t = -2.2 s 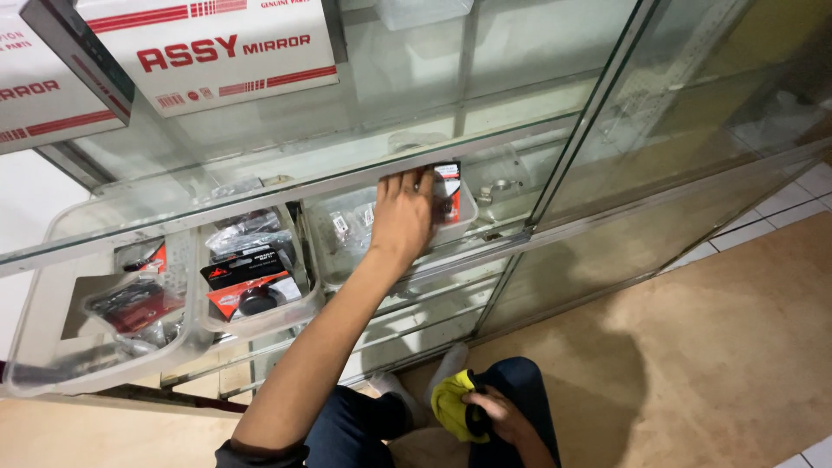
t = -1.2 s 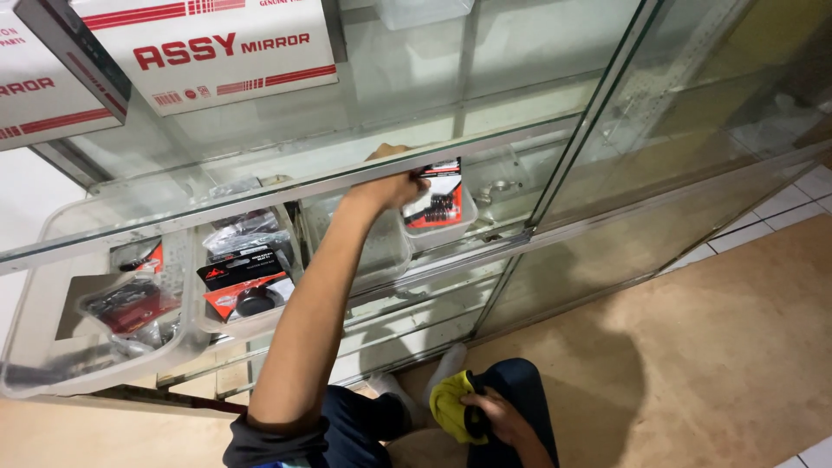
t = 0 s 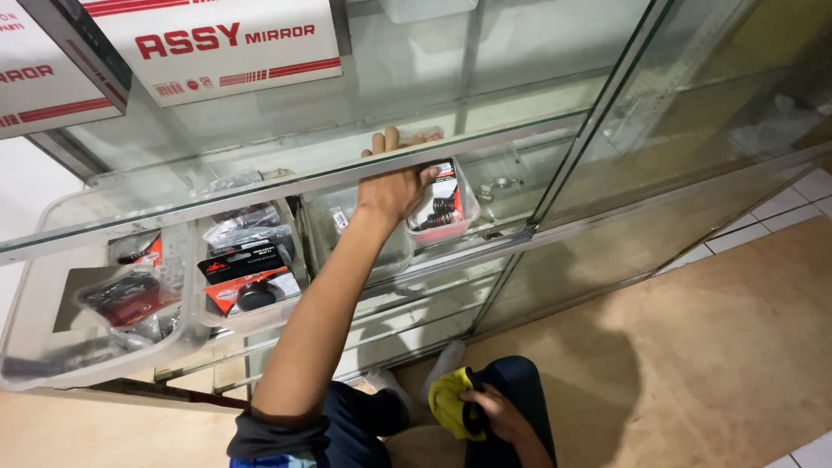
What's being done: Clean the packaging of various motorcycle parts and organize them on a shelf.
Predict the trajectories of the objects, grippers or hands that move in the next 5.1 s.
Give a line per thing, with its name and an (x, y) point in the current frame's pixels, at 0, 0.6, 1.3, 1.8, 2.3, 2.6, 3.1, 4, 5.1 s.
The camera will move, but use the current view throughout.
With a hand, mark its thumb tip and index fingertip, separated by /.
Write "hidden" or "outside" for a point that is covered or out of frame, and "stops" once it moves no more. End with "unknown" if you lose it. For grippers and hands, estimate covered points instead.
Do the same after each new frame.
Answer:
yellow and black cloth: (454, 403) (454, 403) (459, 402) (456, 403) (454, 403) (456, 381) (439, 358) (394, 360) (413, 365)
red blister pack of rollers: (127, 298) (127, 298) (127, 298) (127, 298) (127, 298) (127, 298) (127, 298) (118, 301) (276, 376)
right hand: (464, 393)/(461, 391) (465, 393)/(462, 391) (468, 393)/(463, 391) (465, 391)/(462, 390) (462, 394)/(455, 395) (472, 401)/(461, 379) (448, 389)/(449, 369) (393, 373)/(395, 348) (414, 375)/(416, 348)

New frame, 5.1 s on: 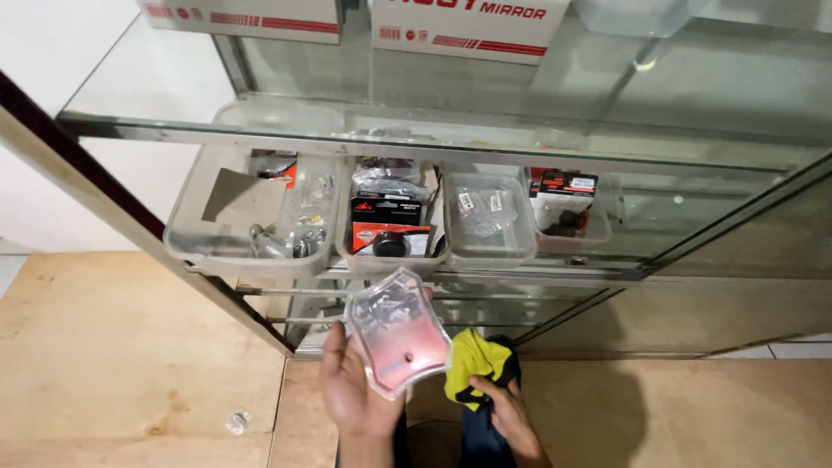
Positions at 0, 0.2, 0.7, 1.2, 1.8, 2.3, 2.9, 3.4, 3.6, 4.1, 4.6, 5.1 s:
yellow and black cloth: (474, 367) (528, 346) (479, 399) (532, 376) (488, 464) (481, 444) (486, 427) (545, 286) (522, 287) (524, 354) (516, 415) (503, 378)
red blister pack of rollers: (398, 333) (417, 346) (435, 366) (472, 387) (472, 385) (472, 380) (479, 374) (504, 317) (500, 318) (482, 332) (493, 330) (480, 332)
left hand: (335, 326)/(378, 292) (366, 341)/(396, 299) (394, 363)/(429, 323) (423, 367)/(471, 339) (423, 368)/(471, 345) (435, 365)/(473, 343) (459, 370)/(491, 347) (471, 300)/(500, 282) (470, 295)/(499, 280) (458, 317)/(491, 288) (462, 318)/(491, 294) (454, 323)/(487, 298)
right hand: (475, 376)/(479, 351) (514, 370)/(524, 345) (491, 435)/(479, 390) (553, 410)/(535, 369) outside/(498, 448) outside/(480, 452) (507, 454)/(485, 422) (577, 334)/(550, 284) (562, 322)/(526, 278) (549, 384)/(526, 345) (560, 433)/(521, 382) (530, 411)/(494, 379)

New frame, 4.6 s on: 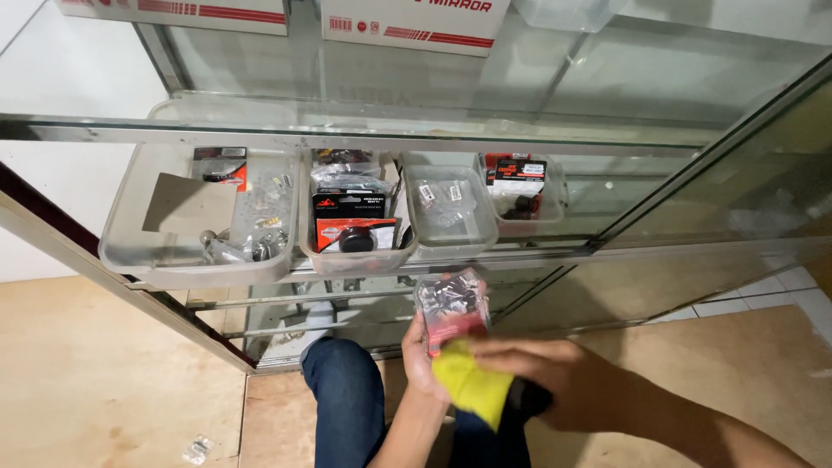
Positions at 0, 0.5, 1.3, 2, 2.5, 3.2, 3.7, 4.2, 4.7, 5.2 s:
yellow and black cloth: (481, 385) (466, 353) (459, 385) (459, 380) (467, 309) (473, 304) (471, 325) (463, 388) (485, 333) (513, 325)
red blister pack of rollers: (452, 312) (440, 315) (457, 317) (460, 322) (453, 341) (441, 327) (435, 322) (437, 320) (448, 338) (465, 342)
left hand: (423, 302)/(449, 276) (415, 307)/(446, 280) (426, 310)/(459, 286) (430, 314)/(459, 289) (430, 325)/(457, 301) (416, 318)/(437, 299) (416, 316)/(443, 288) (411, 310)/(445, 289) (437, 325)/(469, 307) (440, 319)/(474, 297)
right hand: (522, 396)/(483, 353) (493, 381)/(458, 355) (492, 410)/(457, 377) (488, 408)/(455, 371) (478, 348)/(453, 308) (504, 334)/(469, 300) (502, 374)/(473, 321) (498, 421)/(461, 369) (499, 373)/(485, 335) (529, 360)/(515, 326)

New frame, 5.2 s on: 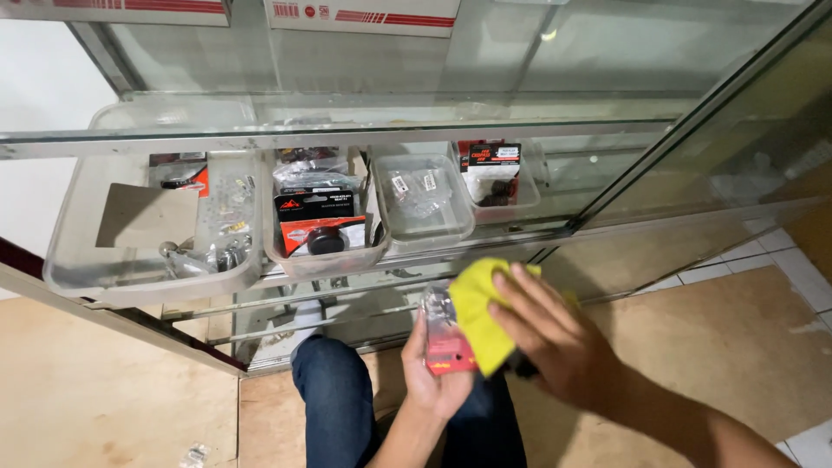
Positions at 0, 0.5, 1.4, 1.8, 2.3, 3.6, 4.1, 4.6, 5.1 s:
yellow and black cloth: (491, 312) (461, 408) (477, 408) (453, 347) (499, 411) (467, 344) (520, 371) (439, 388) (544, 314)
red blister pack of rollers: (446, 331) (440, 322) (450, 320) (447, 323) (459, 338) (424, 306) (435, 308) (425, 308) (433, 311)
left hand: (418, 309)/(452, 284) (393, 304)/(434, 284) (408, 303)/(450, 284) (413, 309)/(456, 294) (420, 316)/(438, 293) (389, 339)/(405, 282) (365, 331)/(427, 285) (366, 337)/(451, 303) (365, 335)/(417, 281)
right hand: (510, 347)/(492, 314) (492, 438)/(467, 398) (502, 419)/(488, 388) (478, 375)/(475, 353) (518, 432)/(497, 356) (473, 378)/(478, 344) (491, 390)/(502, 346) (451, 431)/(447, 399) (521, 350)/(525, 315)

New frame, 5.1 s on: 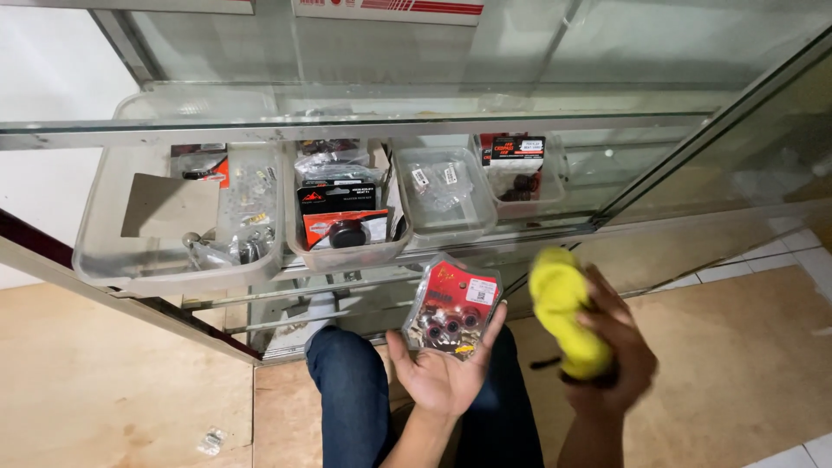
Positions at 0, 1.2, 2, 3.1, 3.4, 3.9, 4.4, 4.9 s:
yellow and black cloth: (569, 316) (547, 294) (524, 364) (486, 370) (531, 316) (541, 318) (529, 305) (469, 371)
red blister pack of rollers: (452, 309) (465, 313) (459, 307) (463, 304) (462, 321) (459, 310) (456, 314) (428, 293)
left hand: (383, 331)/(436, 278) (443, 340)/(457, 307) (437, 341)/(454, 300) (469, 333)/(475, 315) (475, 354)/(478, 312) (464, 346)/(459, 296) (463, 347)/(460, 306) (436, 325)/(435, 295)
right hand: (544, 352)/(550, 316) (553, 325)/(561, 293) (545, 370)/(546, 357) (500, 417)/(494, 401) (532, 340)/(541, 324) (556, 335)/(550, 302) (538, 328)/(537, 296) (484, 379)/(479, 352)

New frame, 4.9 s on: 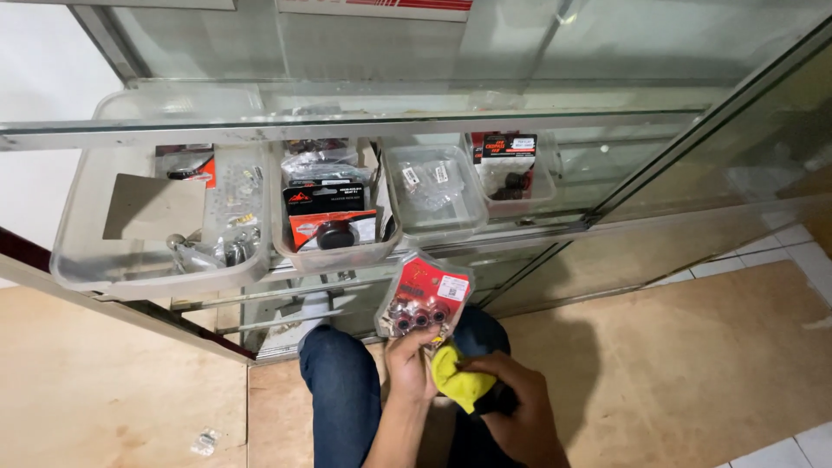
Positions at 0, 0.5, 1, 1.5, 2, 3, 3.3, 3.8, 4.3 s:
yellow and black cloth: (465, 380) (477, 374) (494, 398) (537, 328) (446, 416) (507, 336) (449, 347) (443, 408) (455, 343)
red blister pack of rollers: (424, 299) (439, 306) (478, 337) (421, 318) (415, 321) (443, 324) (452, 326) (431, 318) (436, 338)
left hand: (432, 331)/(431, 301) (434, 339)/(435, 302) (447, 377)/(471, 315) (420, 329)/(396, 263) (407, 326)/(378, 283) (399, 298)/(451, 274) (417, 298)/(464, 284) (385, 291)/(434, 268) (405, 305)/(441, 278)
right hand: (480, 388)/(476, 361) (498, 373)/(495, 330) (512, 371)/(499, 339) (540, 339)/(543, 309) (455, 427)/(464, 388) (514, 388)/(511, 340) (455, 375)/(451, 354) (471, 448)/(458, 394) (457, 371)/(457, 355)

